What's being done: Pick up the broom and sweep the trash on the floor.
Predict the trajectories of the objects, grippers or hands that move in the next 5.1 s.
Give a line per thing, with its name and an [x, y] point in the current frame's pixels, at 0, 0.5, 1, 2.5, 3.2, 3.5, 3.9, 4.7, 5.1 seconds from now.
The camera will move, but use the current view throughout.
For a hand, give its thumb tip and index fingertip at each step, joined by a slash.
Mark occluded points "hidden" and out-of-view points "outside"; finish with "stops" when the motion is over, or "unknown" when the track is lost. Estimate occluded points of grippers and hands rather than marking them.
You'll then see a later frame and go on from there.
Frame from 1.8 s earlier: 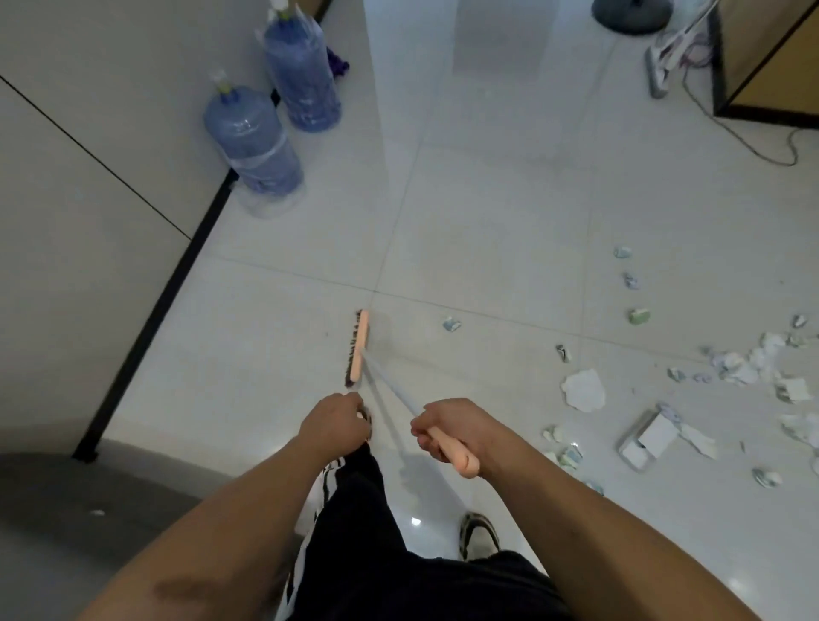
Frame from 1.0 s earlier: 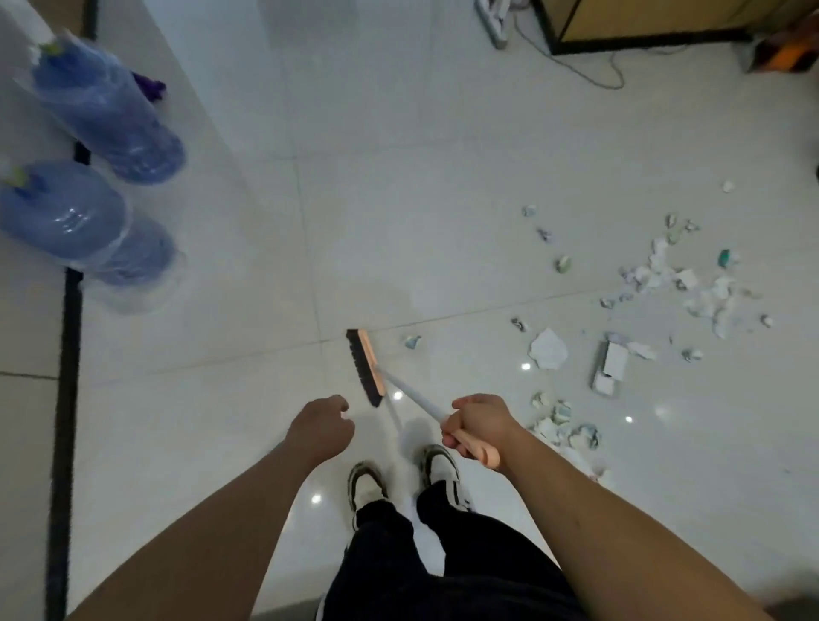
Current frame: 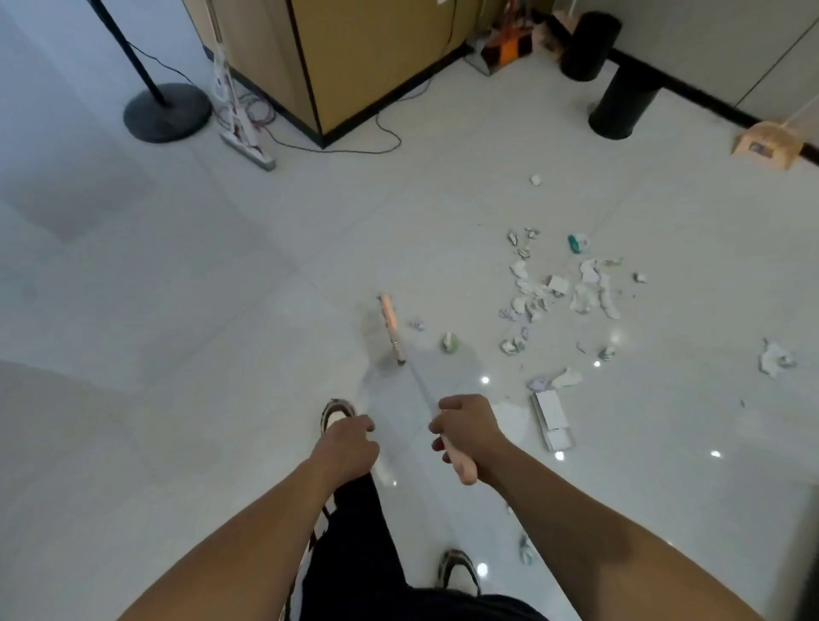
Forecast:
peach broom with gray shaft: [415, 371] [395, 250] [454, 170] [530, 31] [567, 18] [578, 38] [586, 77] [619, 49] [580, 42]
left hand: [368, 442]/[373, 426] [305, 284]/[310, 279] [388, 208]/[392, 208] [491, 29]/[495, 38] [570, 3]/[577, 14] [590, 7]/[593, 20] [610, 39]/[614, 56] [605, 41]/[611, 58] [593, 8]/[595, 23]
right hand: [441, 434]/[454, 420] [405, 283]/[408, 283] [467, 204]/[466, 203] [516, 36]/[519, 49] [567, 31]/[563, 36] [570, 52]/[567, 63] [562, 77]/[555, 89] [579, 57]/[578, 60] [559, 51]/[554, 61]

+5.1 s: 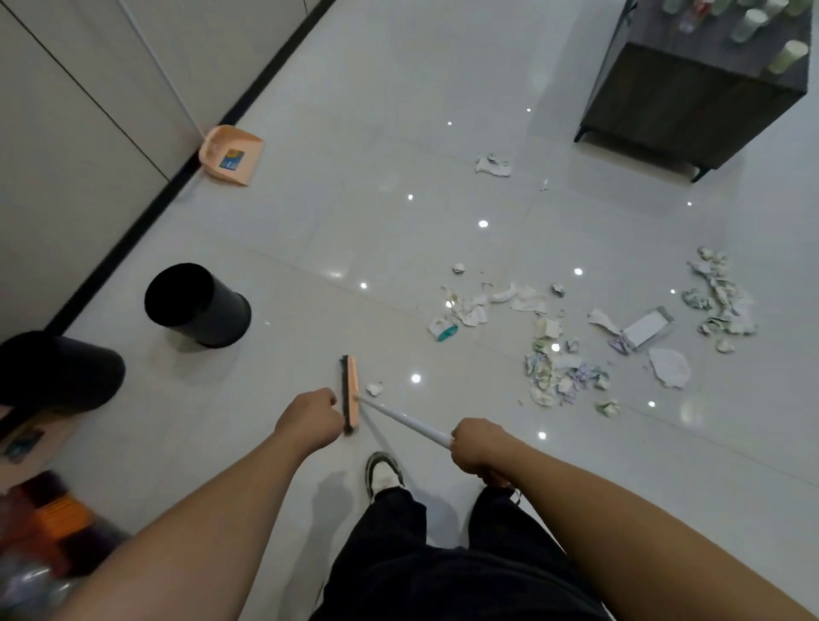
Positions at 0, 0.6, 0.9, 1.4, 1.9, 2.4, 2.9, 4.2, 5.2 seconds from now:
peach broom with gray shaft: [394, 415] [493, 367] [445, 321] [497, 246] [650, 250] [562, 97] [508, 26] [758, 61] outside
pile of paper scraps: [561, 352] [561, 352] [561, 352] [561, 352] [647, 243] [671, 305] stops
left hand: [328, 412]/[332, 399] [356, 373]/[365, 356] [374, 337]/[383, 322] [401, 242]/[402, 237] [541, 190]/[547, 190] [490, 79]/[498, 85] [446, 22]/[451, 28] outside/[743, 12] outside
right hand: [463, 451]/[463, 452] [542, 426]/[535, 422] [509, 367]/[504, 375] [561, 278]/[553, 288] [681, 291]/[674, 297] [593, 132]/[583, 140] [534, 53]/[530, 53] [722, 75]/[718, 73] outside

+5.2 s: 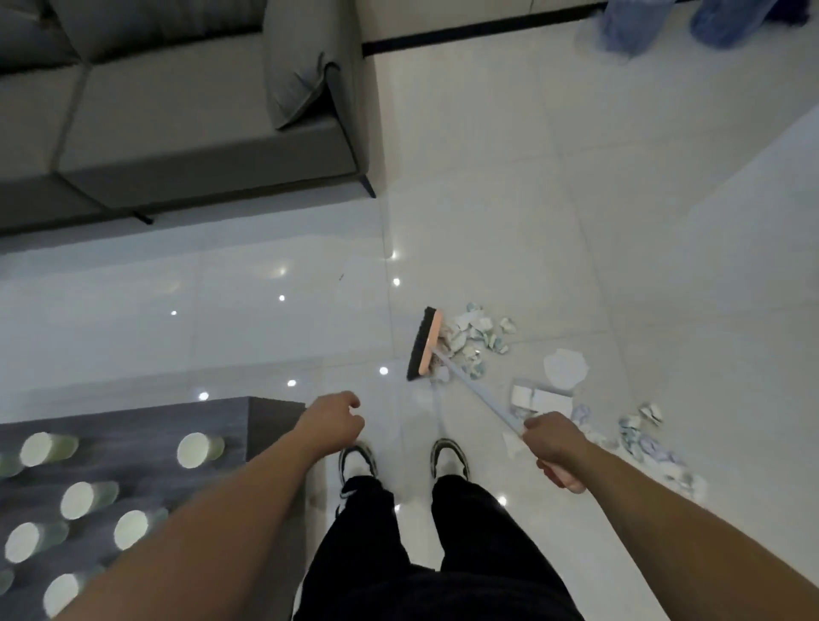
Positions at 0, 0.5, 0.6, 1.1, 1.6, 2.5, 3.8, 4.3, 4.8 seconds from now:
peach broom with gray shaft: [471, 384] [556, 416] [547, 406] [478, 301] [535, 387] [557, 487] outside outside outside
pile of paper scraps: [544, 397] [590, 415] [587, 412] [587, 372] [573, 378] [638, 502] [665, 526] [590, 441] [590, 441]
left hand: [357, 417]/[357, 402] [451, 325]/[458, 314] [452, 315]/[459, 306] [382, 285]/[390, 277] [459, 330]/[470, 324] [459, 430]/[467, 407] [558, 503]/[571, 497] outside outside
right hand: [538, 442]/[523, 447] [603, 509]/[589, 516] [589, 491]/[575, 493] [498, 356]/[494, 356] [544, 465]/[537, 473] [604, 561]/[613, 574] outside outside outside

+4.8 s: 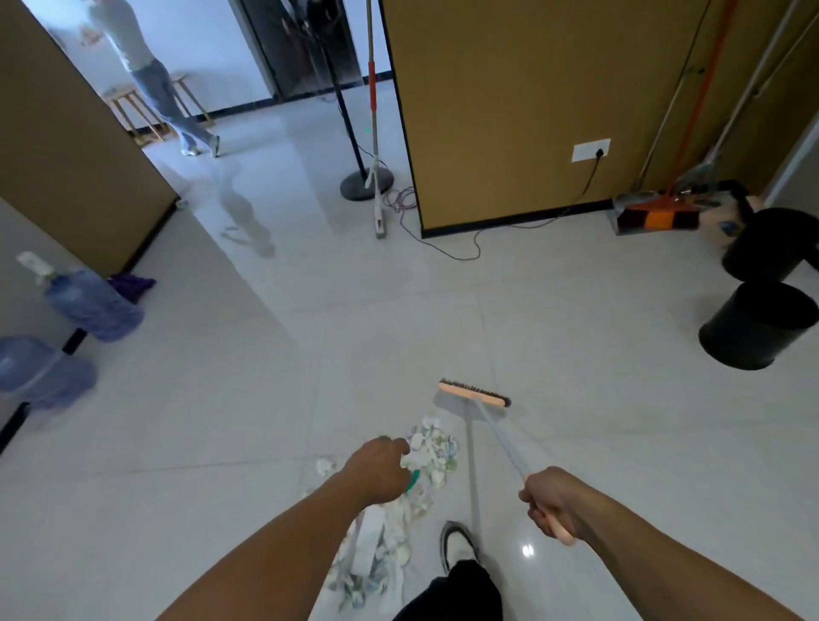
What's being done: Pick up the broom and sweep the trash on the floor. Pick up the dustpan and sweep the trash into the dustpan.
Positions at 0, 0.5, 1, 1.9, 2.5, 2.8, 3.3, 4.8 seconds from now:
peach broom with gray shaft: [496, 433] [451, 352] [447, 346] outside outside outside outside outside
left hand: [408, 467]/[406, 444] [383, 350]/[379, 338] [385, 345]/[381, 340] [728, 315]/[729, 307] outside outside outside outside
right hand: [533, 503]/[530, 505] [484, 382]/[480, 380] [477, 355]/[473, 358] outside outside outside outside outside

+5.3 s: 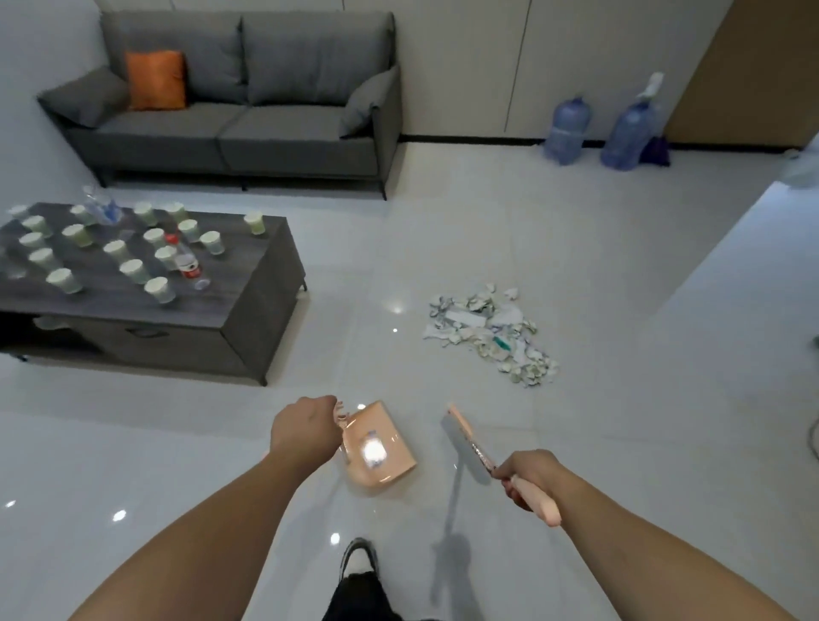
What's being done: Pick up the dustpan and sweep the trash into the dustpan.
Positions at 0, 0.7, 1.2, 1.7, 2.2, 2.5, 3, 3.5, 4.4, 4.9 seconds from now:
peach broom with gray shaft: [484, 458] [556, 332] [560, 288] [517, 259] [550, 232] [553, 241] [536, 255] [528, 269] [520, 221] [515, 237]
peach long-handled dustpan: [375, 447] [428, 387] [452, 371] [454, 370] [464, 358] [464, 357] [465, 359] [464, 358] [445, 311] [468, 291]
pile of paper scraps: [491, 335] [491, 335] [491, 335] [487, 224] [493, 215] [505, 227] [504, 229] [494, 238] [492, 224] [487, 212]
left hand: [328, 420]/[327, 423] [420, 277]/[419, 275] [457, 251]/[453, 251] [445, 235]/[444, 236] [461, 230]/[459, 229] [477, 228]/[474, 228] [476, 230]/[474, 230] [466, 245]/[465, 245] [457, 201]/[453, 205] [460, 187]/[452, 189]
right hand: [501, 487]/[502, 487] [551, 349]/[552, 354] [555, 298]/[555, 300] [530, 269]/[532, 266] [557, 243]/[559, 242] [563, 251]/[564, 252] [564, 265]/[562, 266] [560, 280]/[560, 281] [547, 233]/[549, 235] [535, 259]/[535, 259]

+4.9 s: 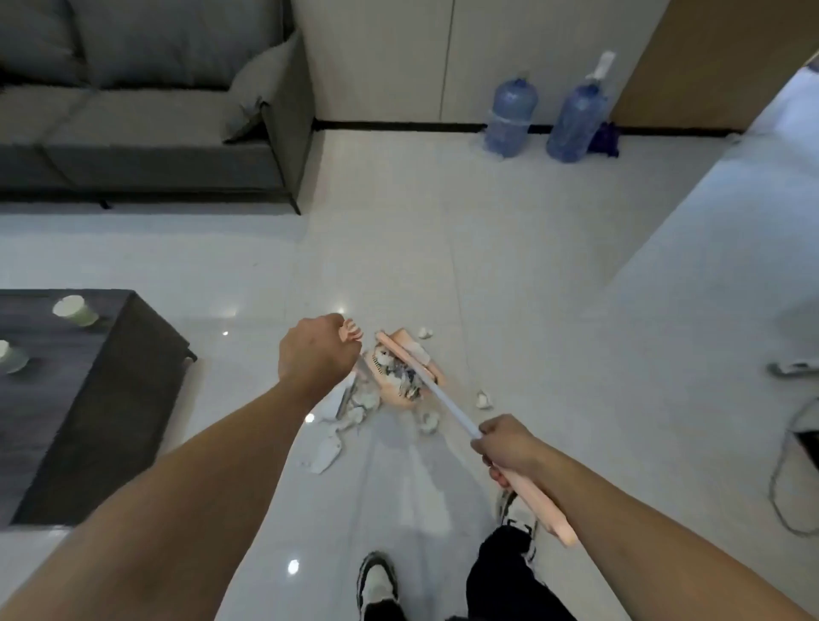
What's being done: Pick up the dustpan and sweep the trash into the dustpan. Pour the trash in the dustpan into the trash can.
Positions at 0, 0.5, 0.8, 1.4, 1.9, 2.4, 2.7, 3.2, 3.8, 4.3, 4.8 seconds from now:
peach broom with gray shaft: [448, 403] [680, 620] outside hidden hidden hidden hidden hidden hidden hidden hidden
peach long-handled dustpan: [401, 369] [637, 580] outside hidden hidden hidden hidden hidden hidden hidden hidden
pile of paper scraps: [399, 371] [648, 591] outside hidden hidden hidden hidden hidden hidden hidden hidden
left hand: [350, 340]/[336, 347] [600, 477]/[584, 475] outside unknown
right hand: [479, 450]/[480, 448] outside outside unknown

